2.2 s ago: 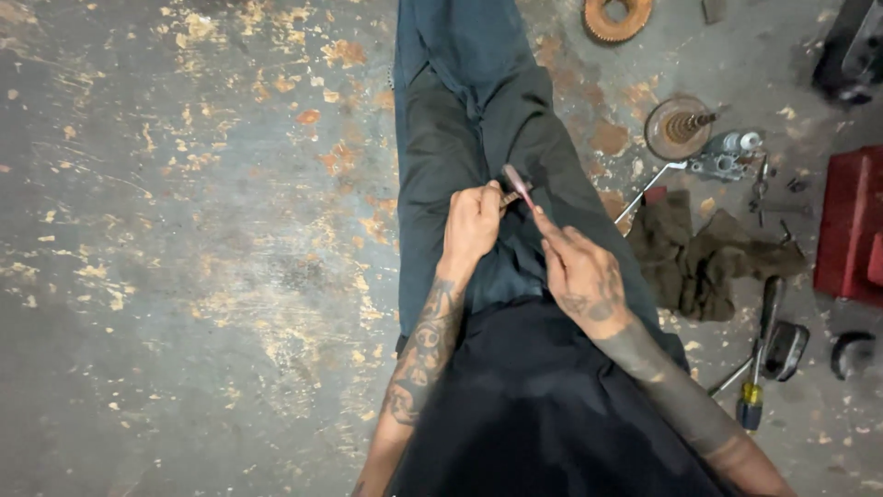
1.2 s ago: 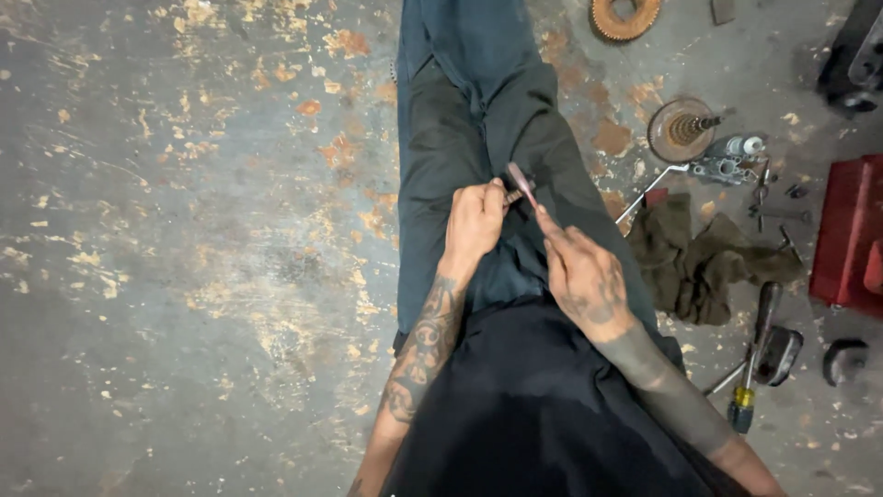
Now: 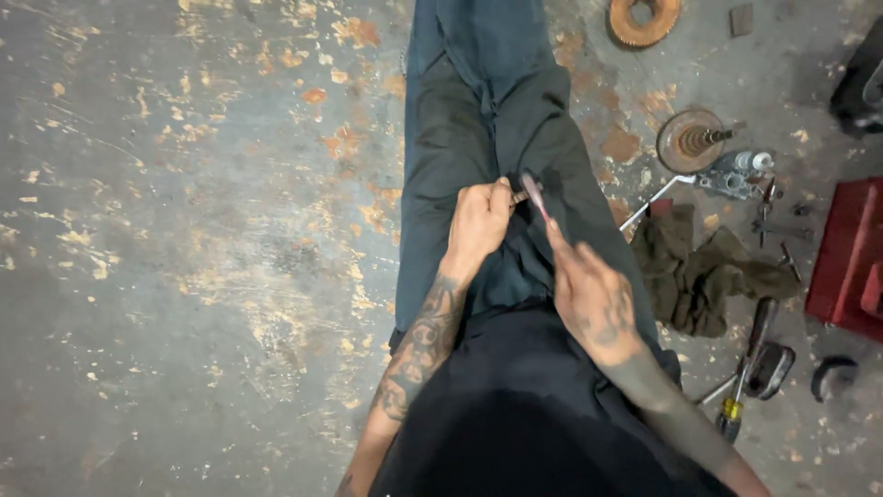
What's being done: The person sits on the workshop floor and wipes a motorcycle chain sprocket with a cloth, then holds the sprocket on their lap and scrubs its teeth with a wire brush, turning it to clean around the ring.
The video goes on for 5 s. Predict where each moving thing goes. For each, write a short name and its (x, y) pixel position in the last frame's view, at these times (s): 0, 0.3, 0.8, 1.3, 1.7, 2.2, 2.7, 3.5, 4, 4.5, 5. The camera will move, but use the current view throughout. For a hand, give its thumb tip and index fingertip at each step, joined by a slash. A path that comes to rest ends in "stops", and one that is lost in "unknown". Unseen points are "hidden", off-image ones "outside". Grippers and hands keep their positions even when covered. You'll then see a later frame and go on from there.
red-handled wire brush: (542, 210) (546, 222) (562, 240) (561, 231) (546, 219) (546, 219) (541, 213) (529, 198) (545, 226) (534, 197) (571, 237)
right hand: (561, 262)/(547, 224) (566, 271)/(553, 233) (578, 288)/(566, 255) (577, 281)/(564, 249) (566, 267)/(550, 232) (565, 267)/(549, 232) (562, 264)/(548, 235) (551, 257)/(535, 217) (568, 280)/(550, 235) (559, 256)/(542, 217) (585, 286)/(574, 250)

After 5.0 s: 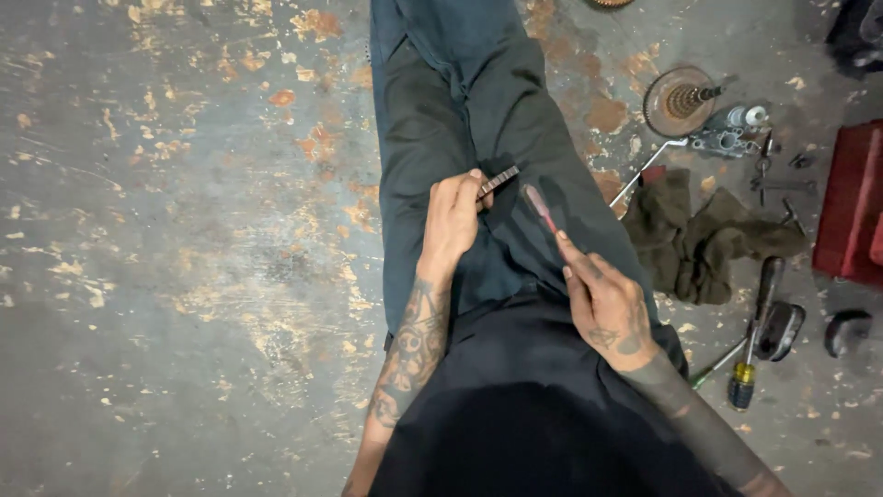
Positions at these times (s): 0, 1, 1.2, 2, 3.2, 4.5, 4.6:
small metal chain sprocket: (494, 182) (498, 198) (500, 196) (504, 189) (498, 184) (506, 195) (508, 198)
red-handled wire brush: (549, 222) (546, 212) (544, 210) (543, 211) (520, 184) (541, 220) (534, 210)
left hand: (477, 173)/(494, 206) (507, 206)/(509, 201) (507, 205)/(504, 215) (497, 191)/(496, 215) (490, 187)/(488, 215) stops
right hand: (568, 271)/(553, 235) (569, 258)/(555, 224) (567, 260)/(553, 227) (565, 255)/(546, 223) (544, 235)/(524, 202) (555, 250)/(540, 218) (554, 246)/(539, 215)

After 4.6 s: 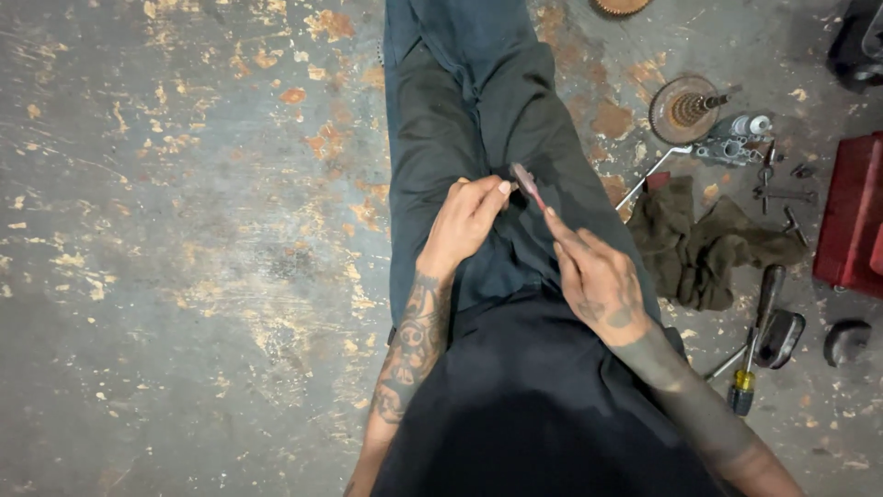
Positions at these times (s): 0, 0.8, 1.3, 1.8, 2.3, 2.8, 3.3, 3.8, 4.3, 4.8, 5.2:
red-handled wire brush: (538, 199) (528, 177) (543, 198) (528, 177) (541, 208) (565, 219) (574, 207) (569, 206) (558, 203) (541, 187) (537, 187)
left hand: (497, 172)/(495, 199) (503, 175)/(500, 202) (504, 177)/(501, 204) (501, 176)/(500, 204) (499, 176)/(500, 204) (480, 183)/(487, 212) (491, 198)/(494, 213) (516, 194)/(507, 205) (508, 190)/(507, 208) (497, 184)/(506, 193) (486, 159)/(495, 200)
right hand: (557, 235)/(542, 204) (550, 229)/(533, 199) (561, 243)/(548, 212) (551, 231)/(533, 195) (563, 256)/(542, 217) (584, 267)/(570, 233) (588, 251)/(578, 218) (585, 250)/(574, 218) (580, 252)/(568, 220) (563, 234)/(549, 204) (562, 235)/(547, 208)

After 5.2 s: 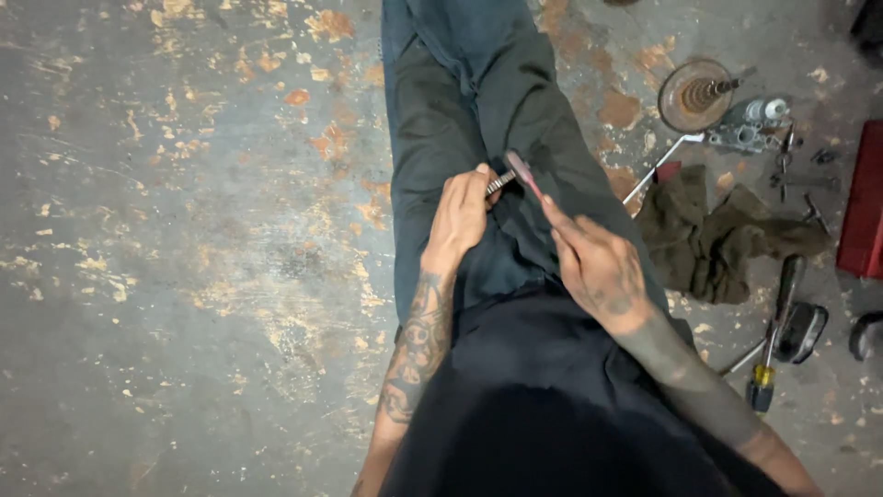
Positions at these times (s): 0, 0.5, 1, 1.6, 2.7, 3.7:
red-handled wire brush: (533, 185) (532, 198) (528, 187) (518, 172) (519, 182) (514, 180)
right hand: (559, 233)/(543, 206) (552, 242)/(539, 212) (546, 233)/(532, 206) (544, 225)/(527, 192) (549, 234)/(530, 204) (545, 237)/(522, 201)

